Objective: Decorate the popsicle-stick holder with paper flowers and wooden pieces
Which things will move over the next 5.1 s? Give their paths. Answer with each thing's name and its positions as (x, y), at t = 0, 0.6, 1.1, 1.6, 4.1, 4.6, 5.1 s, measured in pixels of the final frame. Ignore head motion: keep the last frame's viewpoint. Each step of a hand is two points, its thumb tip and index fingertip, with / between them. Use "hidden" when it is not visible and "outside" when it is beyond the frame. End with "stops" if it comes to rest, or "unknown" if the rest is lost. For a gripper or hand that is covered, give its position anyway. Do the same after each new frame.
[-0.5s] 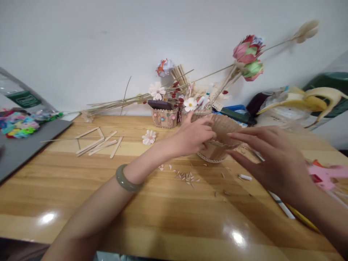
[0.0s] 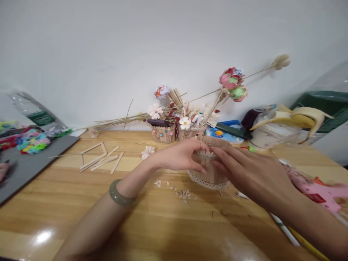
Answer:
popsicle-stick holder with lace trim: (209, 165) (213, 160) (214, 161) (214, 161) (211, 141) stops
left hand: (208, 172)/(211, 158) (208, 141)/(206, 151) (211, 144)/(211, 153) (210, 144)/(211, 153) (198, 126)/(197, 136) (199, 123)/(199, 131) (201, 125)/(199, 134)
right hand: (218, 162)/(211, 150) (218, 149)/(219, 131) (217, 151)/(218, 134) (216, 149)/(219, 133) (268, 156)/(270, 172) (255, 184)/(244, 177) (226, 211)/(224, 221)

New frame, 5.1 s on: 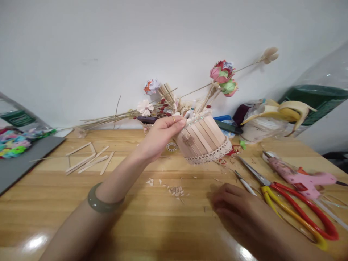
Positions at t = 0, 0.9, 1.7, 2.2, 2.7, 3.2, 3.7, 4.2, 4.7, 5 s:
popsicle-stick holder with lace trim: (202, 138) (200, 141) (193, 154) (193, 151) (194, 152) (194, 154) (199, 146) stops
left hand: (190, 121)/(189, 131) (189, 123)/(191, 132) (197, 137)/(199, 143) (199, 134)/(192, 145) (198, 132)/(188, 145) (196, 132)/(198, 138) (196, 145)/(194, 149) (202, 148)/(201, 145) (204, 146)/(186, 148) (202, 147)/(194, 149)
right hand: (218, 205)/(215, 215) (208, 208)/(210, 219) (178, 201)/(176, 210) unknown

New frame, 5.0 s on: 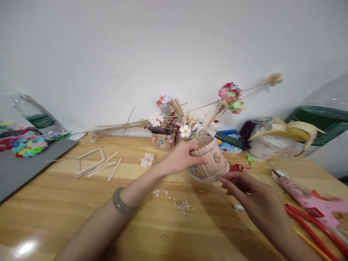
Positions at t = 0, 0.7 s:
left hand: (210, 161)/(201, 162) (209, 160)/(208, 158)
right hand: (219, 180)/(219, 181) (232, 212)/(233, 224)

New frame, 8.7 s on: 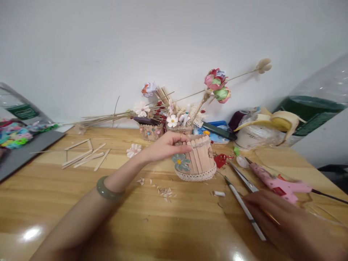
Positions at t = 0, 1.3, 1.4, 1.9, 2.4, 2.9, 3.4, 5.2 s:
left hand: (194, 150)/(193, 154) (195, 150)/(192, 155) (195, 151)/(192, 156) (196, 150)/(192, 154) (196, 151)/(190, 156) (195, 151)/(192, 155) (192, 154)/(194, 154) (195, 157)/(200, 152)

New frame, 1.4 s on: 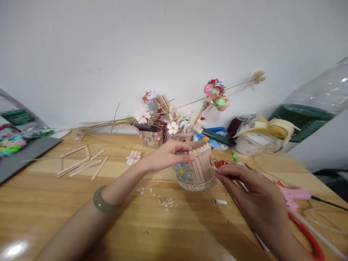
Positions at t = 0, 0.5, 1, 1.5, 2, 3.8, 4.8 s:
left hand: (197, 159)/(194, 164) (198, 159)/(194, 163) (198, 160)/(192, 165) (197, 159)/(194, 163) (194, 162)/(195, 162) (197, 166)/(201, 160) (191, 173)/(193, 169)
right hand: (220, 174)/(217, 173) (212, 170)/(209, 171) (210, 169)/(207, 170) (217, 168)/(212, 166) (204, 171)/(204, 169) (163, 220)/(157, 228) unknown

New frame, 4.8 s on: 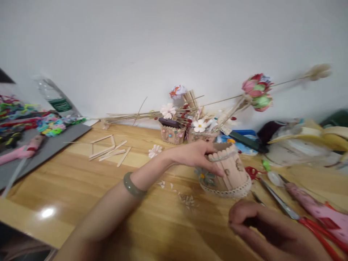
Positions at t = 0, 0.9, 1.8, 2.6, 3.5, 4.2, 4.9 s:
left hand: (227, 177)/(227, 173) (223, 169)/(221, 168) (223, 173)/(224, 167) (224, 172)/(223, 168) (230, 169)/(213, 167) (229, 166)/(220, 166) (227, 168)/(219, 168)

